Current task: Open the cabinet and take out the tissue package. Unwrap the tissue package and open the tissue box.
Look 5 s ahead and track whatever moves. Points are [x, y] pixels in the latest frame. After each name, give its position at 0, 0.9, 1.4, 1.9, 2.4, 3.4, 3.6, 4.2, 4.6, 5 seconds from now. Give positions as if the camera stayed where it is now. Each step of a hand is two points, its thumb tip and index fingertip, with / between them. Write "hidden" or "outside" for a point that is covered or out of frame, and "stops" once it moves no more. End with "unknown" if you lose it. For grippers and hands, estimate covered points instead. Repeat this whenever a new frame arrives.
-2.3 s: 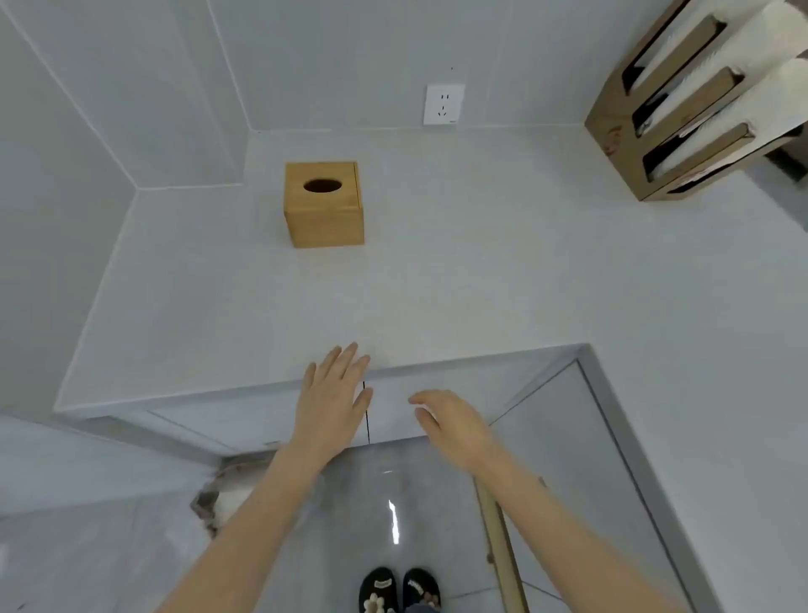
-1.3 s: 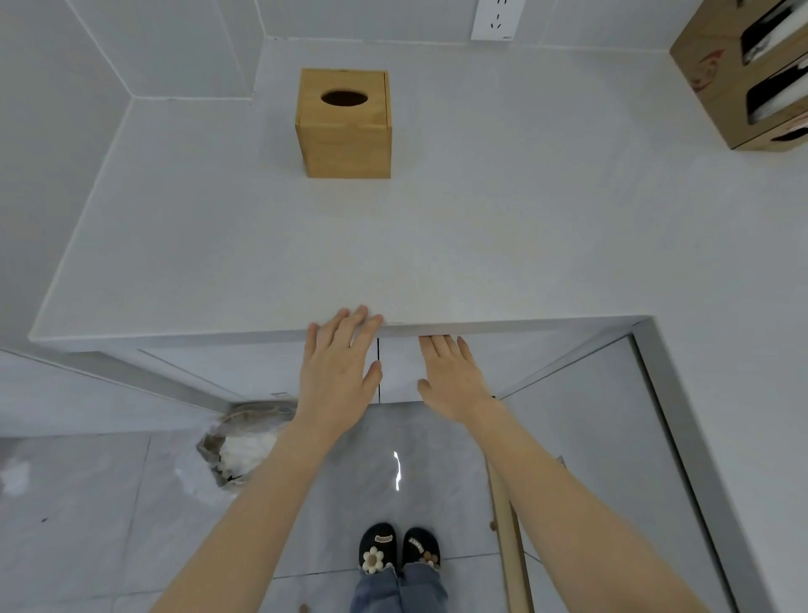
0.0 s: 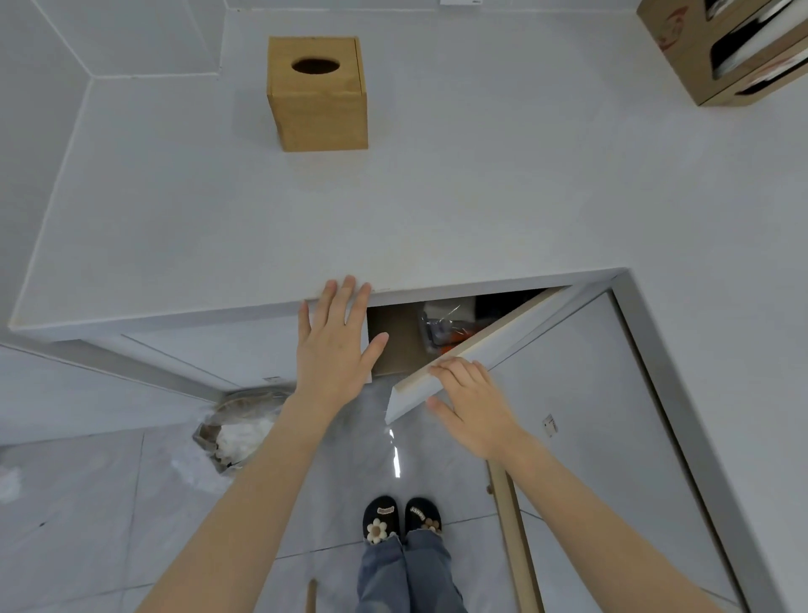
white cabinet door: [470, 353] [516, 390] [528, 381] [567, 384] [567, 384] [567, 384] [567, 384] [567, 384] hidden hidden
clear plastic tissue package: [448, 312] [448, 312] [448, 312] [448, 312] [449, 306] [478, 352] [497, 369] [517, 173] [488, 97] [470, 119]
stack of white tissues: hidden hidden hidden hidden hidden hidden hidden [443, 155] [444, 93] [437, 120]
stack of white tissues: hidden hidden hidden hidden hidden hidden hidden [554, 179] [527, 95] [500, 117]
left hand: [381, 329]/[361, 282] [419, 342]/[407, 290] [435, 326]/[422, 284] [433, 303]/[419, 270] [432, 296]/[422, 269] [440, 311]/[427, 274] [434, 295]/[434, 278] [411, 145]/[411, 149] [419, 80]/[403, 90] [410, 111]/[396, 120]
right hand: [429, 395]/[427, 369] [531, 431]/[515, 433] [507, 395]/[504, 387] [475, 332]/[469, 333] [459, 321]/[459, 329] [510, 372]/[516, 370] [562, 364]/[550, 359] [633, 144]/[629, 134] [574, 61]/[569, 71] [539, 92]/[534, 92]

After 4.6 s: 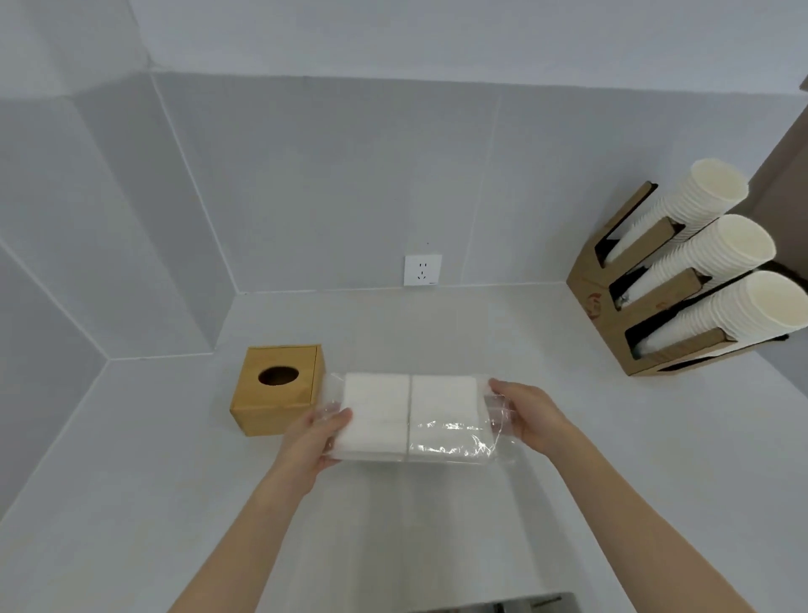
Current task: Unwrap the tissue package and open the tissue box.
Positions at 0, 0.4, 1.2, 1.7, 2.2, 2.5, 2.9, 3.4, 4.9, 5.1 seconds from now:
clear plastic tissue package: [414, 418] [414, 400] [410, 399] [409, 404] [408, 357] [414, 357] [407, 379] [401, 378] [405, 413] [404, 404]
stack of white tissues: [375, 416] [379, 418] [377, 420] [375, 428] [379, 380] [383, 374] [372, 393] [373, 390] [371, 390] [374, 367]
stack of white tissues: [447, 418] [437, 413] [431, 414] [433, 419] [432, 368] [430, 369] [428, 391] [427, 387] [425, 387] [426, 361]
left hand: [351, 413]/[343, 407] [356, 409]/[346, 409] [376, 425]/[349, 386] [363, 399]/[357, 385] [368, 362]/[362, 348] [345, 387]/[363, 369] [373, 410]/[365, 382] [372, 397]/[370, 399] [373, 397]/[378, 380] [366, 349]/[368, 342]
right hand: [487, 388]/[484, 395] [471, 387]/[470, 380] [469, 395]/[481, 383] [464, 390]/[466, 383] [471, 347]/[476, 340] [478, 378]/[473, 369] [483, 391]/[472, 370] [453, 402]/[450, 403] [458, 393]/[454, 390] [458, 342]/[453, 349]

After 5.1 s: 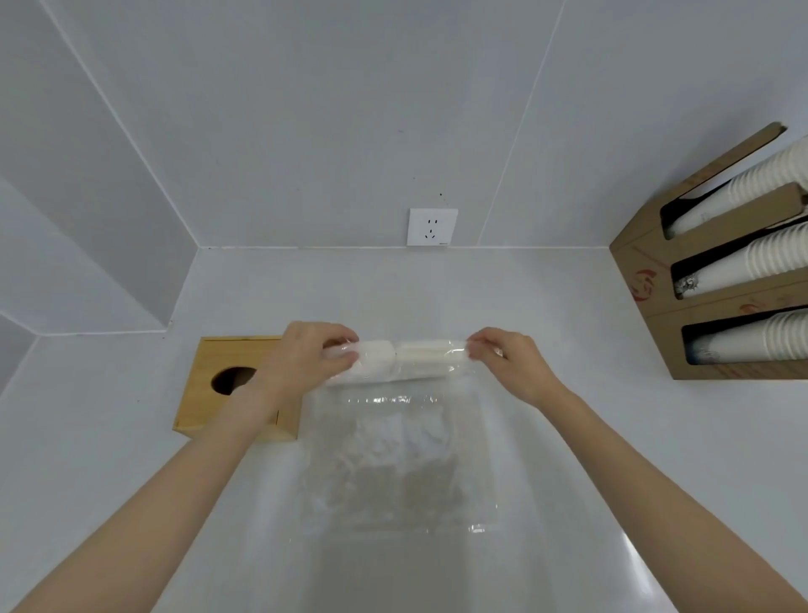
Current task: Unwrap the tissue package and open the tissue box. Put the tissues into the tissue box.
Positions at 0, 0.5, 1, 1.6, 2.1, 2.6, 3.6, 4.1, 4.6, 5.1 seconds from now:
clear plastic tissue package: [398, 423] [397, 407] [395, 415] [394, 423] [394, 413] [382, 421] [382, 421] [382, 421] [382, 421] [388, 414]
stack of white tissues: [364, 361] [357, 340] [357, 348] [359, 334] [355, 340] stops
stack of white tissues: [429, 359] [420, 335] [420, 343] [415, 334] stops
left hand: [352, 352]/[354, 341] [356, 292]/[354, 294] [360, 319]/[353, 297] [382, 357]/[377, 299] [366, 523]/[375, 478] [291, 456]/[285, 425] [211, 413]/[218, 381] [211, 296]/[220, 325] [224, 315]/[205, 268] [350, 518]/[359, 467]
right hand: [472, 345]/[465, 352] [450, 288]/[450, 297] [446, 317]/[454, 294] [445, 328]/[431, 301] [415, 506]/[410, 484] [338, 456]/[334, 417] [237, 415]/[243, 380] [243, 297]/[246, 316] [304, 321]/[302, 319] [388, 505]/[391, 460]

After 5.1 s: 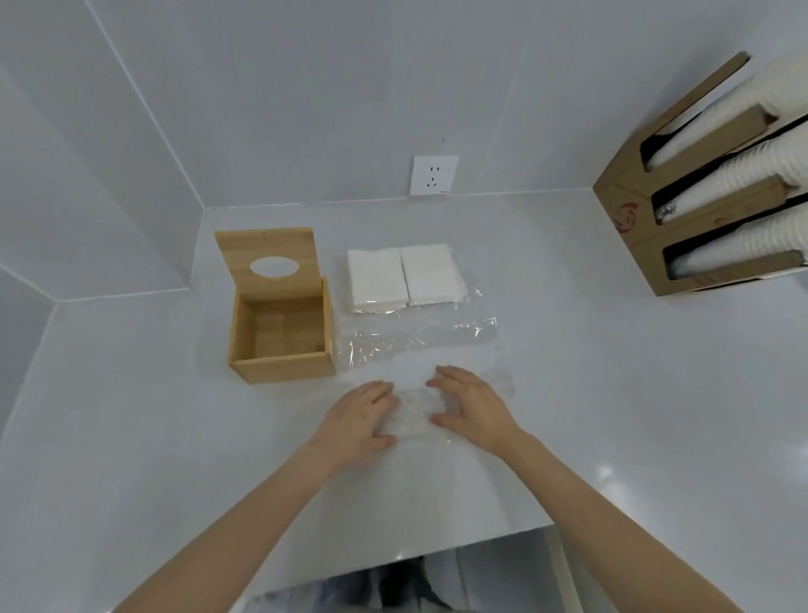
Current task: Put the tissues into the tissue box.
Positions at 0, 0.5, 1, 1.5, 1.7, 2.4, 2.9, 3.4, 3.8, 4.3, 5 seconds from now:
clear plastic tissue package: [417, 344] [424, 347] [418, 336] [425, 343] [428, 339] [436, 359] [437, 354] [440, 354] [441, 350] [430, 345] [438, 349]
stack of white tissues: [377, 279] [377, 279] [377, 279] [377, 279] [377, 279] [376, 285] [375, 284] [398, 334] [397, 341] [410, 351] [430, 400]
left hand: [398, 432]/[398, 390] [385, 439]/[395, 415] [401, 363]/[403, 362] [423, 372]/[425, 370] [419, 380]/[422, 378] [366, 320]/[353, 310] [361, 321]/[367, 308] [359, 320]/[366, 314] [365, 354]/[370, 343] [379, 389]/[400, 390] [383, 407]/[395, 407]
right hand: [430, 417]/[426, 382] [443, 406]/[440, 408] [425, 390]/[409, 383] [402, 329]/[401, 321] [395, 320]/[389, 315] [401, 310]/[399, 311] [391, 306]/[394, 310] [426, 348]/[429, 349] [407, 346]/[422, 345] [420, 357]/[426, 356] [446, 406]/[441, 408]

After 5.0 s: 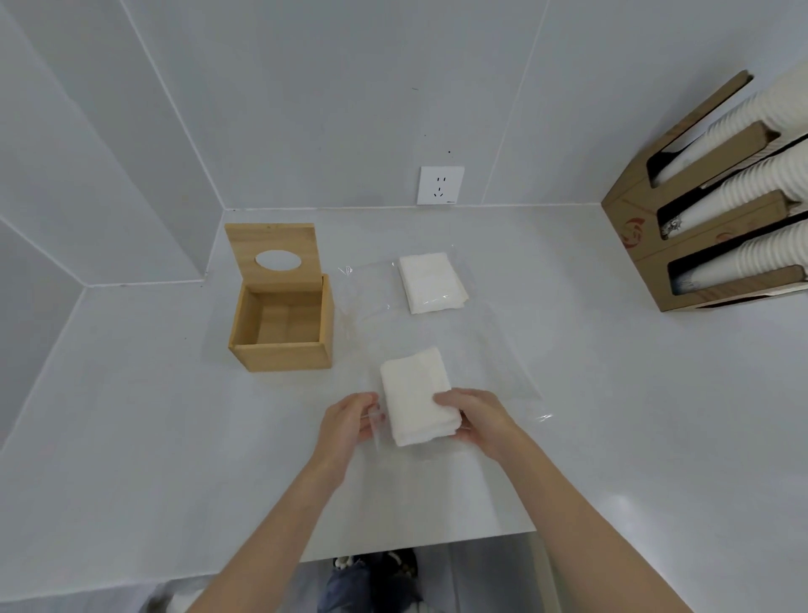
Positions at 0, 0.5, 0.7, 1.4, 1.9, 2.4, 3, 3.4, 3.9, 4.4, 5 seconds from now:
clear plastic tissue package: [429, 348] [434, 353] [412, 329] [419, 349] stops
stack of white tissues: [419, 397] [461, 467] [434, 414] [284, 305] [276, 298] [272, 299] [274, 306] [280, 309] [285, 319] [286, 320] [292, 327]
left hand: [370, 398]/[382, 399] [374, 403]/[386, 407] [371, 398]/[377, 407] [225, 279]/[269, 293] [256, 297]/[262, 294] [250, 304]/[244, 294] [246, 285]/[243, 271] [249, 286]/[242, 293] [260, 307]/[260, 316] [262, 331]/[269, 319] [262, 327]/[271, 316]
right hand: [432, 402]/[429, 405] [477, 437]/[469, 438] [461, 394]/[437, 392] [308, 294]/[300, 292] [296, 281]/[300, 279] [308, 297]/[309, 291] [306, 293]/[315, 275] [312, 285]/[314, 285] [321, 305]/[309, 297] [317, 335]/[305, 325] [315, 323]/[316, 326]

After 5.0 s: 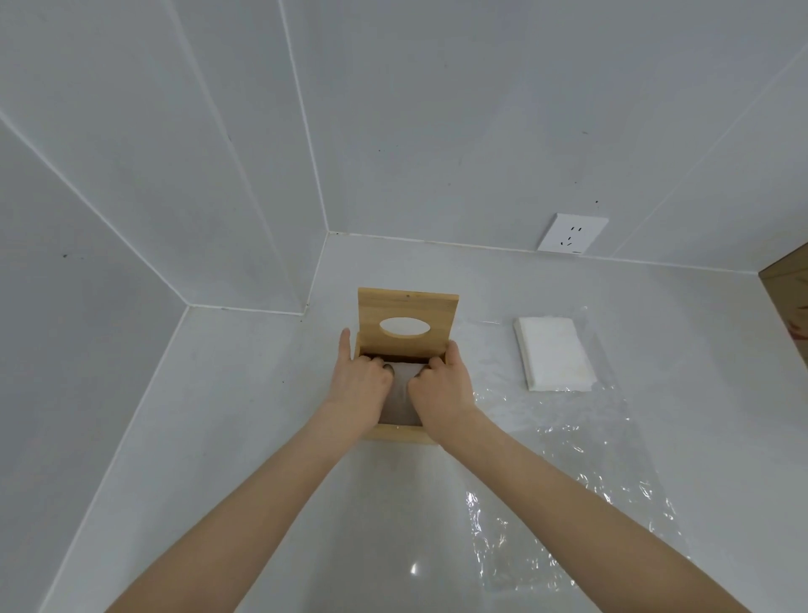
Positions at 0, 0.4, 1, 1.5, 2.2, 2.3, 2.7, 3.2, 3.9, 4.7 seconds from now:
clear plastic tissue package: [562, 455] [562, 455] [562, 455] [548, 441] [553, 453] [556, 454] [556, 445] [587, 453] [568, 469] [561, 465]
left hand: [370, 388]/[377, 374] [369, 390]/[383, 357] [505, 384]/[501, 378] [591, 570]/[599, 475] [568, 566]/[579, 545] [566, 568]/[579, 555] [572, 517]/[577, 498] [655, 498]/[654, 503] [524, 383]/[500, 355] [519, 382]/[503, 359]
right hand: [430, 395]/[426, 395] [432, 400]/[425, 388] [544, 364]/[527, 360] [608, 479]/[594, 454] [641, 515]/[621, 492] [648, 511]/[625, 493] [631, 545]/[613, 542] [598, 448]/[600, 469] [571, 382]/[599, 366] [563, 374]/[584, 366]

